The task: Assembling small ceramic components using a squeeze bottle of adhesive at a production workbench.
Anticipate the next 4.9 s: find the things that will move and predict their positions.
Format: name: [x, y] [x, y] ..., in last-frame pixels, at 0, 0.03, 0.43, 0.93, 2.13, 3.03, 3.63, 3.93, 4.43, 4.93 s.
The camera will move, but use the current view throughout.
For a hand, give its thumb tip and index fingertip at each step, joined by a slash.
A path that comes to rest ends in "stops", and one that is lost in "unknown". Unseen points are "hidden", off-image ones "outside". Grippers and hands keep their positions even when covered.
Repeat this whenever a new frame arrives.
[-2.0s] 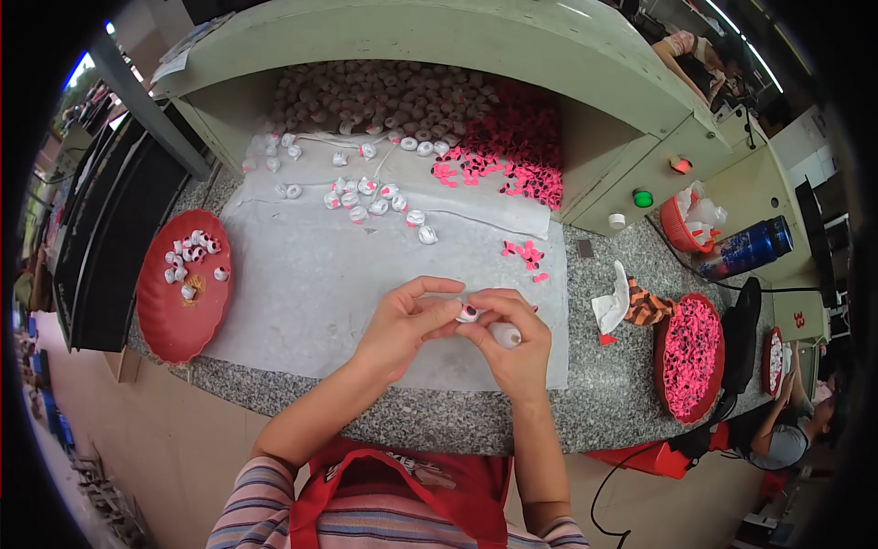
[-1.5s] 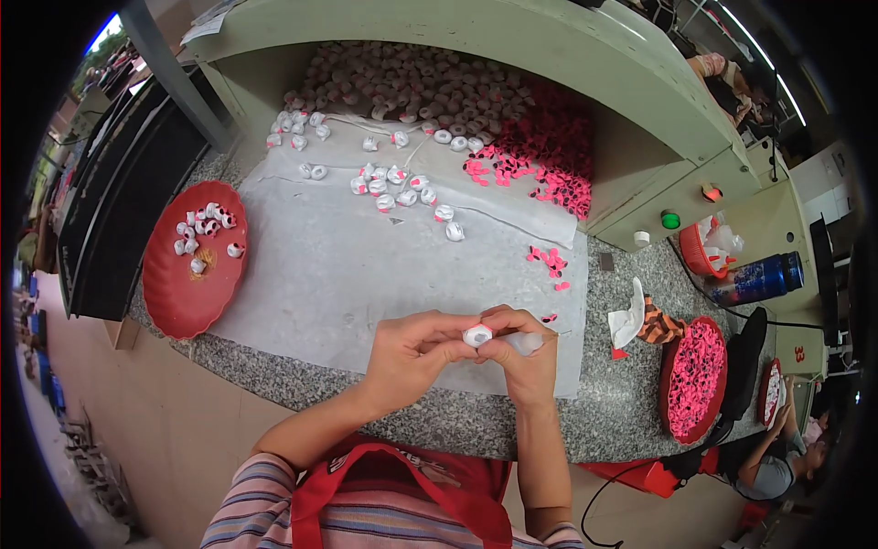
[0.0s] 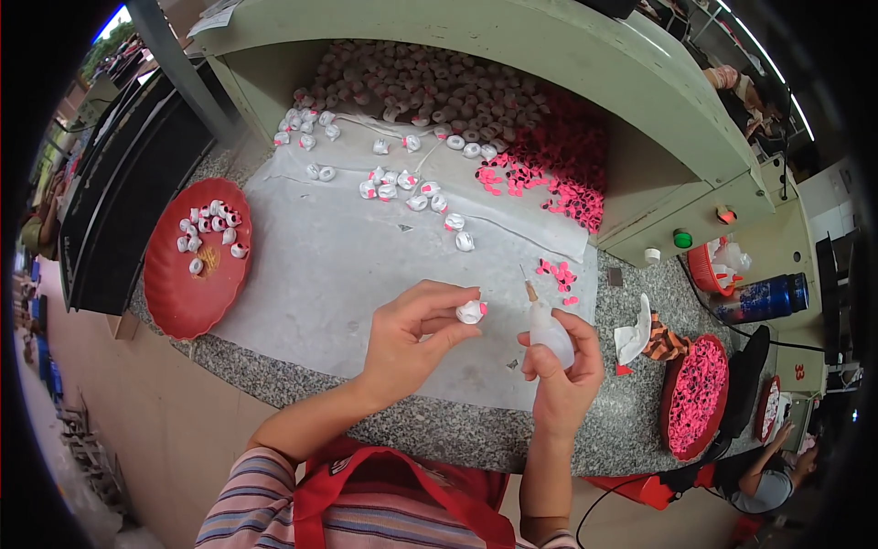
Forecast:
translucent glue squeeze bottle: [549, 334] [554, 335] [555, 368] [538, 385] [537, 386] [540, 386] [540, 388] [542, 386] [538, 386] [581, 306]
right hand: [529, 345]/[548, 314] [536, 347]/[555, 316] [536, 366]/[553, 334] [520, 382]/[536, 360] [521, 377]/[532, 360] [523, 378]/[534, 361] [522, 380]/[535, 362] [524, 376]/[537, 360] [524, 373]/[535, 352] [569, 304]/[580, 298]

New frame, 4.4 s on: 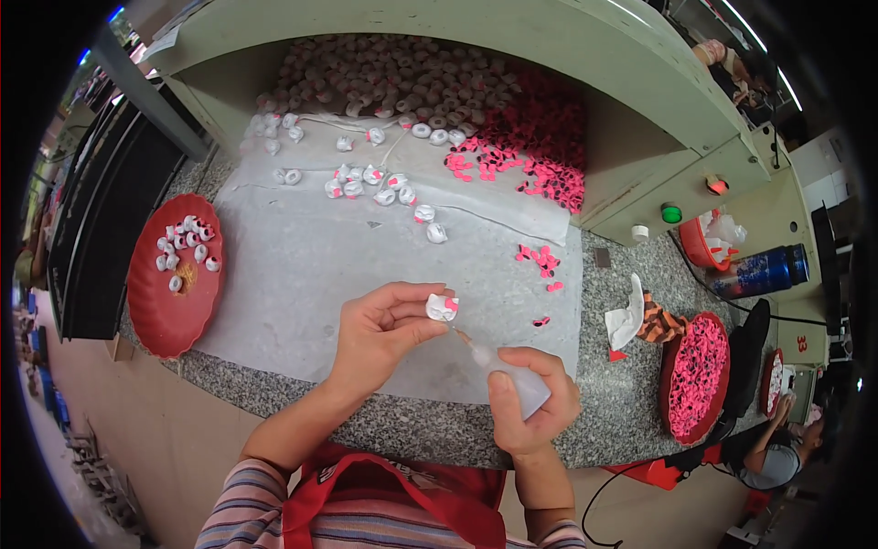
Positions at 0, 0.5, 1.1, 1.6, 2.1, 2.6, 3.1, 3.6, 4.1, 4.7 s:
translucent glue squeeze bottle: [516, 384] [566, 291] [552, 333] [521, 340] [514, 348] [509, 339] [516, 352] [513, 359] [510, 352] [505, 349]
white and pink ceramic component: [442, 306] [448, 314] [444, 301] [461, 317] [457, 323] [458, 312] [463, 321] [456, 317] [459, 322] [462, 322]
small pink and black piece: [554, 287] [549, 282] [498, 314] [462, 327] [462, 328] [462, 318] [462, 319] [460, 325] hidden hidden
left hand: [437, 327]/[437, 287] [446, 330]/[448, 295] [442, 320]/[441, 286] [450, 338]/[460, 301] [449, 333]/[460, 308] [447, 320]/[456, 294] [450, 335]/[458, 299] [447, 325]/[450, 305] [448, 332]/[455, 312] [450, 335]/[457, 310]
right hand: [500, 371]/[510, 348] [553, 290]/[565, 283] [507, 318]/[509, 304] [468, 335]/[480, 326] [464, 339]/[470, 320] [465, 325]/[472, 316] [466, 337]/[482, 324] [469, 336]/[475, 323] [474, 329]/[476, 317] [474, 329]/[477, 319]

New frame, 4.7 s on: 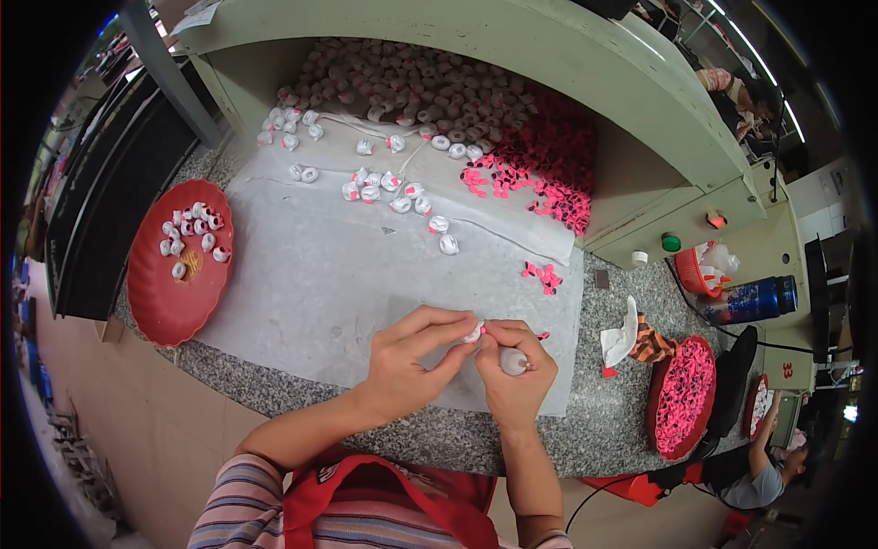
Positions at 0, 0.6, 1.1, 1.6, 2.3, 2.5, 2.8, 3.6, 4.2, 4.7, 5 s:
translucent glue squeeze bottle: [512, 361] [522, 351] [630, 333] [476, 333] [597, 351] [639, 355] [516, 357] [610, 327] [463, 351] [469, 353] [492, 346]
white and pink ceramic component: [473, 332] [470, 321] [460, 313] [413, 311] [403, 327] [470, 316] [465, 321] [456, 326] [400, 317] [409, 303] [414, 295]
crumpled white tissue: [619, 336] [619, 336] [613, 334] [493, 309] [619, 325] [635, 320] [619, 330] [628, 300] [455, 324] [467, 336] [484, 324]
small pink and black piece: hidden hidden [461, 317] [465, 320] [471, 324] [473, 325] [469, 328] [459, 335] [436, 317] [419, 304] [410, 297]
left hand: [461, 344]/[471, 321] [461, 336]/[466, 302] [440, 314]/[457, 302] [401, 312]/[418, 305] [408, 339]/[423, 320] [458, 330]/[472, 301] [454, 338]/[463, 304] [451, 336]/[463, 310] [414, 327]/[428, 308] [402, 313]/[421, 291] [405, 297]/[422, 280]
right hand: [483, 340]/[487, 331] [485, 339]/[489, 315] [618, 327]/[630, 321] [477, 333]/[484, 319] [596, 363]/[600, 346] [621, 343]/[639, 321] [478, 347]/[483, 320] [597, 309]/[611, 302] [458, 353]/[462, 335] [458, 353]/[472, 345] [490, 340]/[504, 339]

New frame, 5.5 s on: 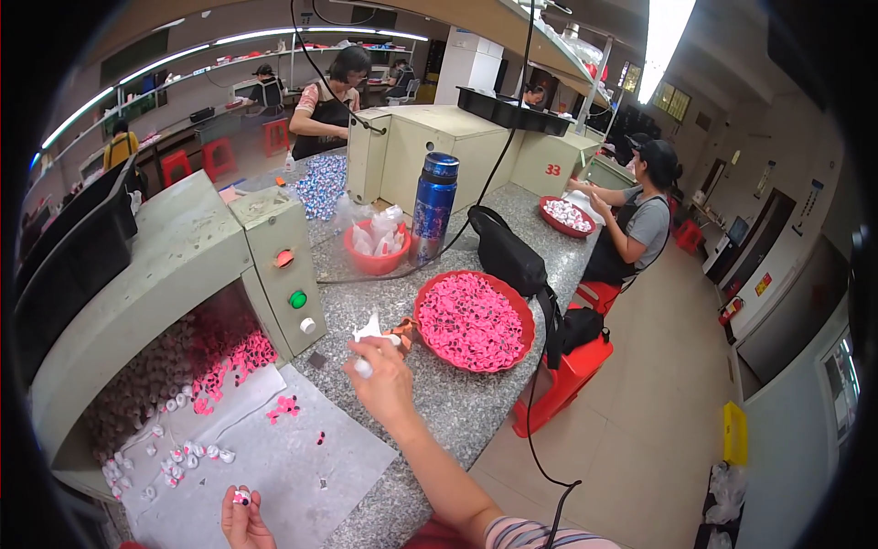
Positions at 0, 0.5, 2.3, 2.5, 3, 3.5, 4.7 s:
translucent glue squeeze bottle: [362, 368] [336, 390] [337, 403] [337, 411] [329, 425] [315, 435] [316, 493]
white and pink ceramic component: [241, 497] [247, 501] [141, 257] stops
white and pink ceramic component: hidden hidden hidden hidden [199, 446] [261, 488] [257, 492]
small pink and black piece: [243, 501] hidden hidden [150, 260] stops
left hand: [238, 502]/[232, 484] [243, 505]/[243, 491] [139, 258]/[125, 251] [170, 429]/[163, 423] [203, 453]/[190, 432] [273, 497]/[256, 476] [274, 498]/[248, 479]
right hand: [351, 365]/[355, 346] [325, 389]/[327, 374] [315, 412]/[312, 396] [318, 417]/[314, 402] [311, 435]/[302, 415] [307, 445]/[304, 426] [306, 500]/[296, 483]

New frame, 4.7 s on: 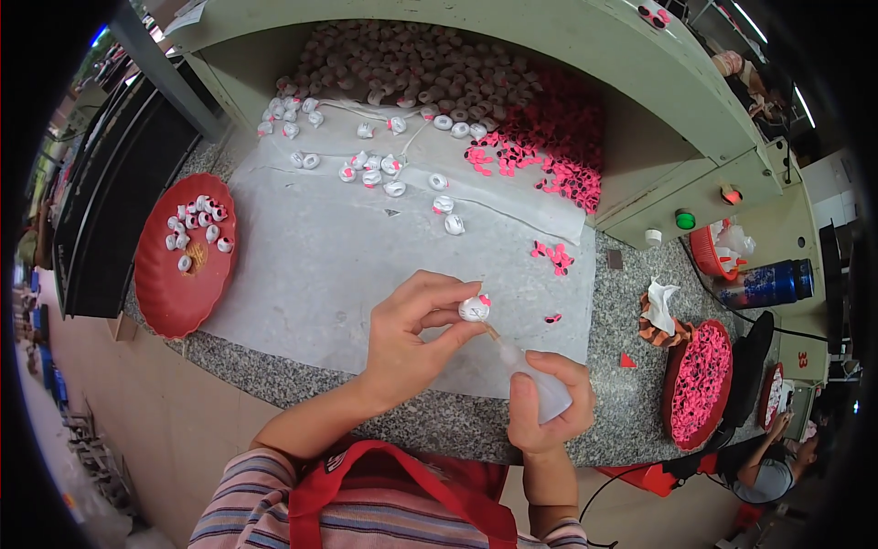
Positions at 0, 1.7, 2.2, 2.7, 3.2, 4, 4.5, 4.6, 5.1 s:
translucent glue squeeze bottle: [538, 386] [550, 389] [546, 387] [673, 321] [618, 370] [576, 380] [666, 342] [647, 330] [574, 267]
white and pink ceramic component: [475, 307] hidden [473, 303] [473, 317] [488, 326] [484, 317] [487, 321] [489, 321] [479, 306]
crumpled white tissue: [660, 305] [660, 305] [660, 305] [662, 299] [592, 326] [545, 329] [643, 313] [631, 308] [631, 314]
right hand: [513, 373]/[535, 356] [533, 374]/[547, 358] [524, 371]/[541, 354] [656, 310]/[668, 305] [590, 334]/[591, 329] [537, 343]/[542, 341] [658, 320]/[668, 322] [645, 314]/[656, 310] [561, 268]/[568, 258]

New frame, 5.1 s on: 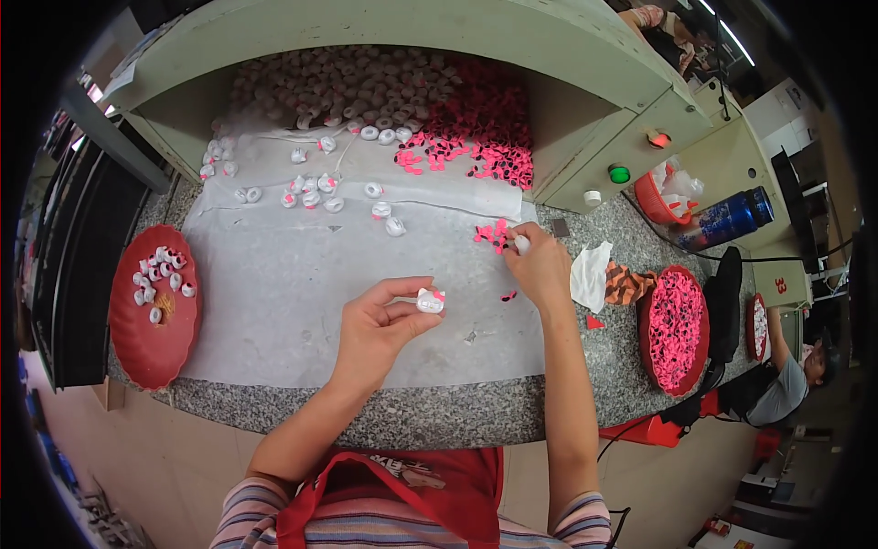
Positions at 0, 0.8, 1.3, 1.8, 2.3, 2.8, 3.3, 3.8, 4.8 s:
translucent glue squeeze bottle: [521, 244] [496, 314] [495, 323] [499, 321] [488, 316] [498, 316] [492, 307] [487, 299] [505, 352]
white and pink ceramic component: [431, 299] [414, 294] [424, 296] [433, 297] [429, 289] [440, 306] [422, 296] [321, 220] [188, 284]
white and pink ceramic component: [395, 226] [395, 226] [395, 226] [395, 226] [395, 226] [395, 226] [395, 226] [395, 226] [420, 287]
small pink and black piece: [503, 243] [432, 312] [433, 310] [438, 314] [436, 302] hidden hidden hidden hidden
left hand: [431, 321]/[428, 285] [429, 311]/[425, 280] [427, 319]/[428, 284] [431, 319]/[437, 290] [423, 305]/[428, 282] [434, 330]/[436, 303] [425, 312]/[423, 289] [335, 240]/[349, 207] [419, 305]/[416, 269]
right hand: [509, 248]/[515, 237] [447, 309]/[449, 301] [447, 313]/[456, 298] [450, 319]/[454, 305] [446, 312]/[450, 298] [448, 324]/[454, 306] [443, 308]/[449, 299] [463, 299]/[480, 270] [483, 349]/[494, 325]

